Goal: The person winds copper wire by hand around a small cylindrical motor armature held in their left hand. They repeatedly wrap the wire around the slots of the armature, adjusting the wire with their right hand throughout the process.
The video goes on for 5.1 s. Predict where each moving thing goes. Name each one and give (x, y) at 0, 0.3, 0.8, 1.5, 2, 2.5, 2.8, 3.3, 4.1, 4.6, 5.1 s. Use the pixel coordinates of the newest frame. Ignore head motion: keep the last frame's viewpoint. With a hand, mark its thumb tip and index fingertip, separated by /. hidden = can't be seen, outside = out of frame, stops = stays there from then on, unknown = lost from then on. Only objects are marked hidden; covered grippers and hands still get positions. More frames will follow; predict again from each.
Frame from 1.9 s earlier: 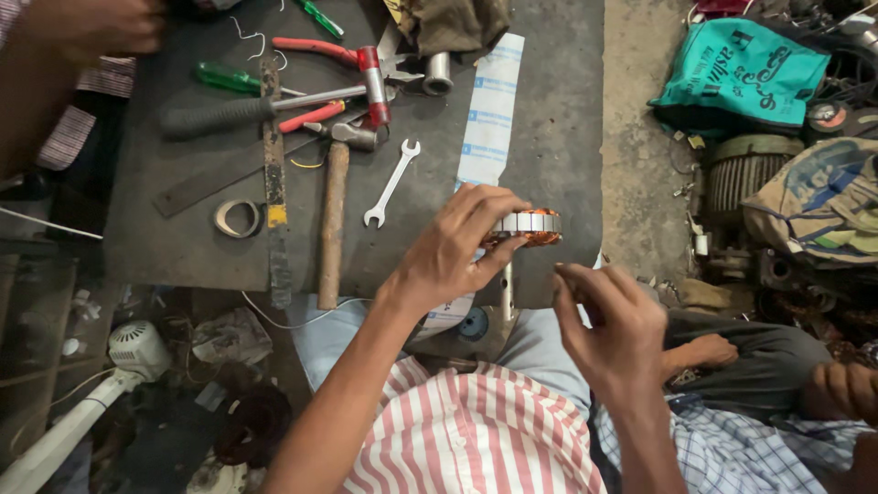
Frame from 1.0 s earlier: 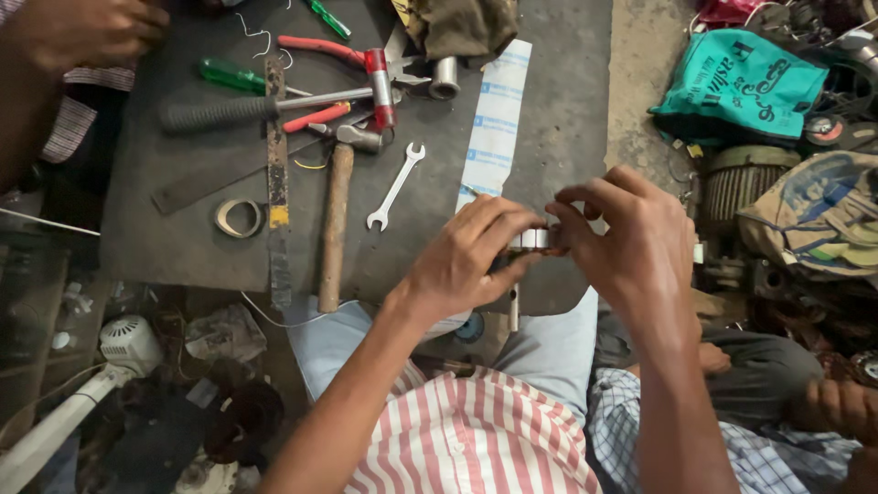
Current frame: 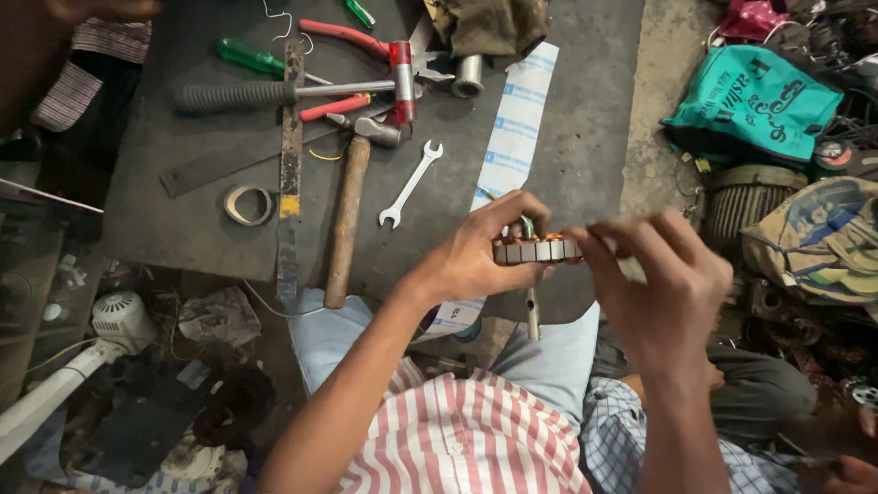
copper-wound motor armature with shaft: (538, 250) (540, 249) (542, 249) (535, 256) (547, 258) (544, 259) (546, 263) (542, 261) (542, 251) (542, 246) (553, 239)
left hand: (547, 277)/(541, 228) (552, 272)/(543, 230) (554, 269)/(543, 229) (540, 284)/(561, 236) (560, 278)/(570, 240) (555, 281)/(567, 235) (561, 284)/(553, 236) (562, 290)/(555, 211) (556, 272)/(553, 232) (563, 268)/(554, 228) (566, 266)/(569, 221)
right hand: (578, 228)/(598, 224) (575, 298)/(587, 290) (573, 318)/(579, 303) (584, 305)/(572, 276) (631, 265)/(640, 258) (594, 243)/(604, 223) (590, 234)/(599, 211) (568, 202)/(598, 187) (595, 280)/(604, 269) (582, 304)/(579, 281) (585, 303)/(574, 266)

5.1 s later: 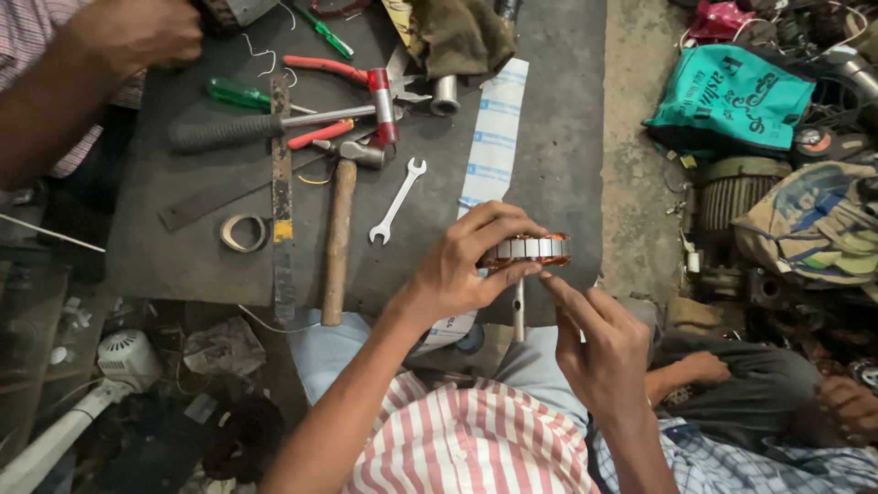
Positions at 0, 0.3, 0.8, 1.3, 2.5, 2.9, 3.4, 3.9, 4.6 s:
copper-wound motor armature with shaft: (525, 248) (530, 246) (531, 256) (532, 260) (532, 287) (525, 264) (524, 261) (526, 255) (530, 252)
thin copper wire strand: (557, 276) (565, 271) hidden hidden hidden hidden (538, 299) hidden hidden
left hand: (540, 273)/(539, 229) (537, 262)/(535, 228) (537, 271)/(535, 238) (544, 276)/(539, 238) (541, 319)/(558, 282) (536, 286)/(544, 254) (537, 279)/(538, 246) (535, 276)/(540, 236) (539, 263)/(536, 234)
right hand: (564, 308)/(550, 273) (583, 288)/(585, 273) (577, 247)/(582, 238) (580, 240)/(584, 230) (587, 244)/(620, 252) (593, 325)/(600, 300) (547, 354)/(548, 339) (585, 303)/(567, 301) (599, 237)/(587, 239)

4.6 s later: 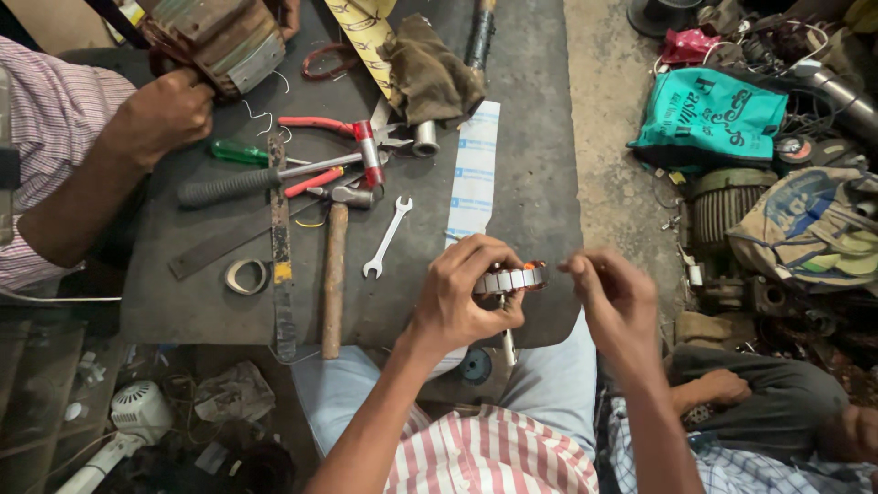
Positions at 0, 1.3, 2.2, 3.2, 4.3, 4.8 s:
copper-wound motor armature with shaft: (508, 281) (497, 281) (490, 281) (497, 276) (501, 288) (503, 316)
left hand: (517, 291)/(510, 264) (510, 305)/(513, 251) (503, 302)/(488, 267) (503, 290)/(501, 255) (513, 303)/(508, 272) (526, 340)/(517, 280)
right hand: (575, 263)/(566, 266) (494, 219)/(496, 209) (529, 295)/(531, 283) (565, 330)/(537, 304) (529, 271)/(534, 252) (502, 241)/(521, 227)

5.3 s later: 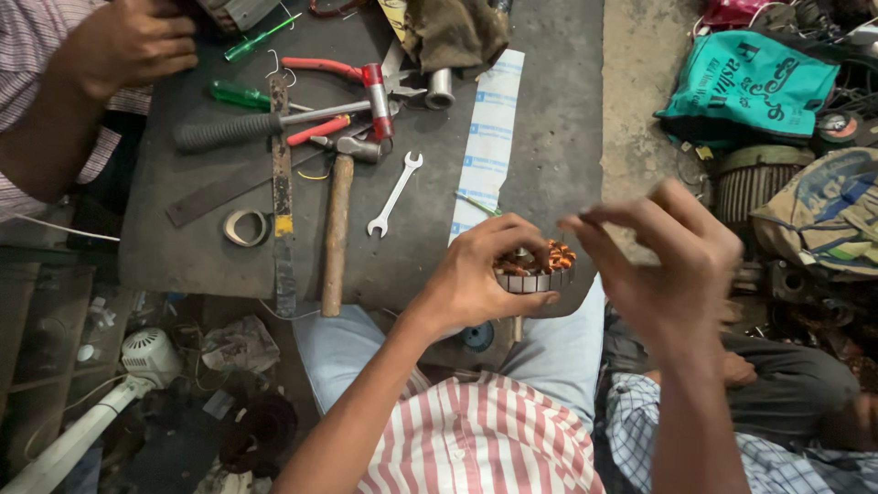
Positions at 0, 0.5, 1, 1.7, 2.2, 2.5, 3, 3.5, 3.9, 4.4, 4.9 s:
copper-wound motor armature with shaft: (531, 274) (529, 263) (532, 266) (532, 265) (530, 256) (529, 248) (531, 243) (532, 250) (530, 250) (520, 250) (517, 254)
thin copper wire strand: hidden hidden hidden hidden (540, 302) (547, 292) (549, 268) (551, 241) (553, 216) hidden hidden
left hand: (551, 300)/(543, 257) (546, 283)/(534, 245) (549, 289)/(540, 254) (547, 289)/(540, 253) (551, 275)/(537, 237) (541, 273)/(542, 227) (541, 260)/(543, 224) (544, 262)/(540, 229) (545, 262)/(540, 230) (542, 270)/(537, 220) (535, 283)/(525, 228)
right hand: (571, 223)/(595, 212) (584, 359)/(583, 341) (638, 328)/(643, 320) (644, 336)/(644, 329) (568, 367)/(564, 356) (584, 329)/(580, 327) (594, 298)/(582, 287) (585, 218)/(587, 217) (556, 187)/(559, 182) (547, 193)/(539, 182) (553, 218)/(539, 198)

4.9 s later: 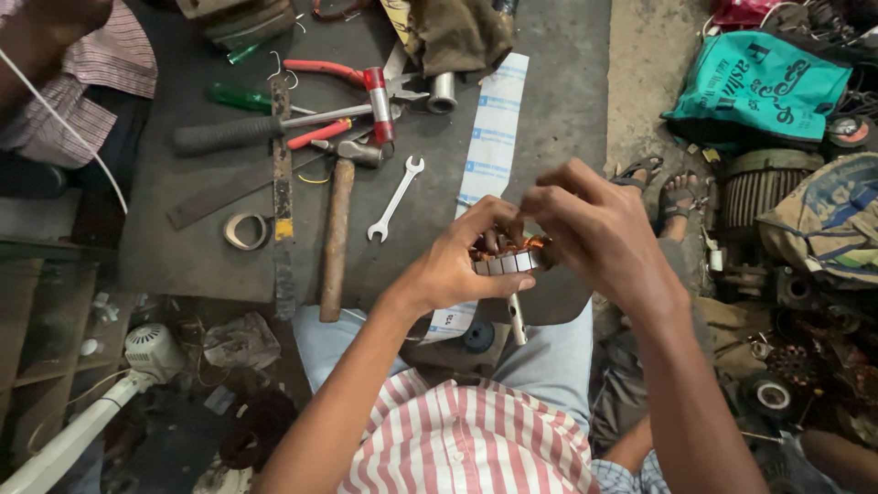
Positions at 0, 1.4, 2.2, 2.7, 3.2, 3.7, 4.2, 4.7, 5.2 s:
copper-wound motor armature with shaft: (508, 259) (516, 261) (512, 256) (512, 257) (513, 261) (520, 269) (522, 272) (519, 260) (507, 269)
left hand: (525, 288)/(516, 234) (535, 280)/(518, 243) (530, 277)/(519, 234) (529, 272)/(520, 237) (530, 278)/(522, 238) (540, 291)/(527, 230) (542, 300)/(525, 239) (538, 278)/(524, 241) (523, 291)/(519, 249)
right hand: (542, 223)/(528, 203) (548, 297)/(553, 287) (562, 309)/(547, 278) (565, 247)/(571, 234) (558, 245)/(566, 231) (534, 202)/(554, 191) (525, 211)/(544, 200) (565, 302)/(577, 294) (567, 333)/(545, 294)

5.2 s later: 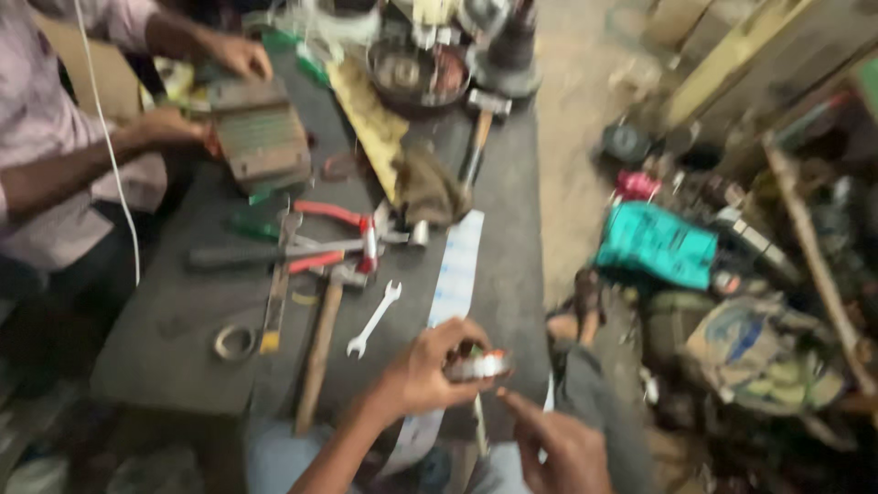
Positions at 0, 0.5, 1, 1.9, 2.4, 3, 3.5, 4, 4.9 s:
copper-wound motor armature with shaft: (476, 366) (474, 372) (479, 350) (482, 342) (479, 343) (482, 347) (486, 341) (482, 340) (481, 359)
left hand: (489, 387)/(485, 349) (483, 401)/(481, 357) (490, 368)/(485, 335) (489, 356)/(486, 327) (490, 354)/(485, 328) (490, 362)/(487, 330) (491, 356)/(486, 325) (490, 353)/(481, 323) (492, 376)/(483, 332)
right hand: (528, 430)/(508, 391) (528, 408)/(507, 379) (507, 427)/(504, 391) (516, 371)/(527, 351) (506, 372)/(517, 349) (510, 371)/(524, 360) (505, 389)/(504, 375) (519, 352)/(524, 342) (499, 320)/(504, 309)

